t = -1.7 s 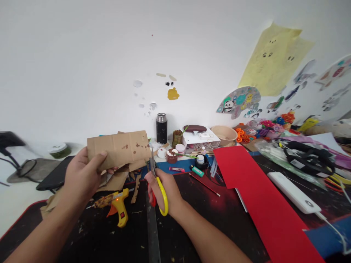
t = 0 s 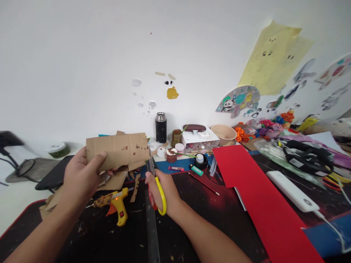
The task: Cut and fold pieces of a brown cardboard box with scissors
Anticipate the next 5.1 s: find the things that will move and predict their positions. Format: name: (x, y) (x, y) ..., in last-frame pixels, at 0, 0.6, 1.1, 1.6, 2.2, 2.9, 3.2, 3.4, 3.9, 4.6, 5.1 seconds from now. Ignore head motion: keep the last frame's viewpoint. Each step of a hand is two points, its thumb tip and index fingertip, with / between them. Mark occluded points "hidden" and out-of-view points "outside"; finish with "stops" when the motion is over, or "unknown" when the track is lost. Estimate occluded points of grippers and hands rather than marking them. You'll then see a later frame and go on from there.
stained brown cardboard piece: (118, 150) (119, 151) (121, 150) (136, 160) (138, 159) (139, 159) (134, 165) (131, 171) (121, 192) (128, 160) (131, 155)
scissors with red and yellow handles: (155, 182) (155, 182) (155, 185) (165, 173) (168, 171) (167, 171) (166, 172) (165, 173) (159, 180) (160, 176) (156, 178)
left hand: (111, 154)/(105, 146) (113, 155)/(106, 147) (113, 153)/(107, 146) (124, 155)/(125, 156) (119, 154)/(116, 162) (120, 152)/(121, 158) (123, 158)/(120, 159) (118, 170)/(116, 167) (115, 194)/(129, 173) (124, 158)/(125, 143) (127, 156)/(118, 139)
right hand: (145, 172)/(146, 184) (145, 172)/(147, 185) (148, 170)/(144, 182) (158, 161)/(160, 175) (160, 161)/(161, 171) (159, 160)/(162, 171) (157, 163)/(160, 172) (155, 164)/(158, 172) (147, 173)/(151, 179) (153, 165)/(149, 172) (151, 170)/(145, 174)

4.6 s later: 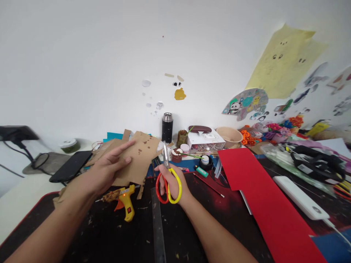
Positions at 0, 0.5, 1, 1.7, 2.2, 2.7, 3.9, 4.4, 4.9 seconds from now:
stained brown cardboard piece: (137, 158) (140, 153) (140, 156) (143, 159) (146, 162) stops
left hand: (135, 156)/(135, 141) (137, 154)/(128, 137) (138, 158)/(133, 143) (141, 161)/(135, 146) (143, 163)/(137, 148) stops
right hand: (161, 164)/(156, 171) (159, 169)/(152, 172) (153, 171)/(154, 180) (149, 172)/(157, 181) (151, 170)/(156, 178) (152, 169)/(158, 179) (155, 168)/(159, 181) (155, 168)/(158, 181) (156, 168)/(153, 182)

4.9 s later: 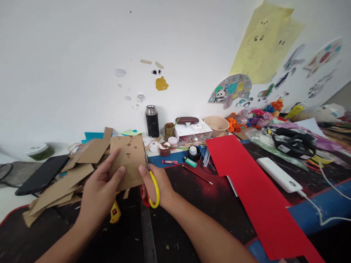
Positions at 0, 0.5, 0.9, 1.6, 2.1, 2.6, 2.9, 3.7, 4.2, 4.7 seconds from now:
stained brown cardboard piece: (128, 161) (126, 161) (127, 162) (126, 163) (126, 164) (126, 166) (126, 167) (127, 168) (129, 170) (130, 170)
left hand: (125, 164)/(117, 148) (123, 163)/(116, 148) (127, 162)/(119, 147) (127, 162)/(120, 148) (126, 161)/(120, 148) (128, 163)/(122, 149) (128, 164)/(124, 150) (127, 167)/(124, 151) (129, 170)/(127, 154) (129, 171)/(127, 155)
right hand: (139, 165)/(139, 180) (138, 166)/(140, 178) (137, 168)/(139, 178) (135, 171)/(136, 176) (134, 174)/(133, 173) (132, 171)/(134, 172) (134, 168)/(133, 171) (134, 168)/(134, 172) (138, 164)/(140, 175) (139, 163)/(137, 173)

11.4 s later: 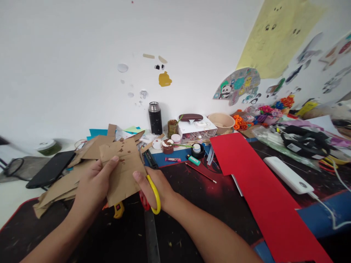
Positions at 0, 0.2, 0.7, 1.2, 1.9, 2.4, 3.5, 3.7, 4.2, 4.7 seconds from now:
stained brown cardboard piece: (122, 170) (122, 170) (122, 170) (123, 171) (122, 168) (111, 161) (90, 153) (92, 153) (97, 155) (97, 155)
scissors with red and yellow handles: (148, 182) (147, 182) (147, 182) (148, 183) (147, 182) (150, 175) (139, 186) stops
left hand: (127, 157)/(123, 158) (126, 157)/(123, 157) (125, 158)/(123, 156) (125, 159)/(122, 157) (125, 156)/(123, 155) (113, 150)/(109, 148) (86, 142)/(85, 142) (87, 142)/(88, 143) (94, 144)/(92, 144) (97, 144)/(95, 143)
right hand: (132, 172)/(132, 179) (133, 171)/(133, 182) (135, 170)/(133, 185) (133, 171)/(137, 188) (137, 168)/(138, 187) (140, 163)/(138, 174) (132, 176)/(123, 186) (127, 181)/(128, 188) (121, 186)/(129, 194) (122, 186)/(129, 193)

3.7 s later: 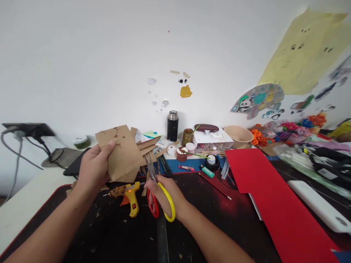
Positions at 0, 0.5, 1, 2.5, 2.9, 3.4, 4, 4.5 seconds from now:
stained brown cardboard piece: (120, 152) (124, 154) (124, 154) stops
left hand: (118, 142)/(118, 142) (124, 144)/(121, 143) (127, 144)/(123, 143) (127, 146)/(124, 144) (127, 146)/(124, 144) (127, 147)/(124, 144) (128, 145)/(124, 144) (131, 146)/(126, 146)
right hand: (147, 182)/(145, 189) (142, 186)/(145, 195) (143, 185)/(145, 194) (142, 185)/(150, 196) (142, 184)/(150, 195) (145, 183)/(149, 195) (147, 182)/(149, 195) (138, 191)/(144, 196)

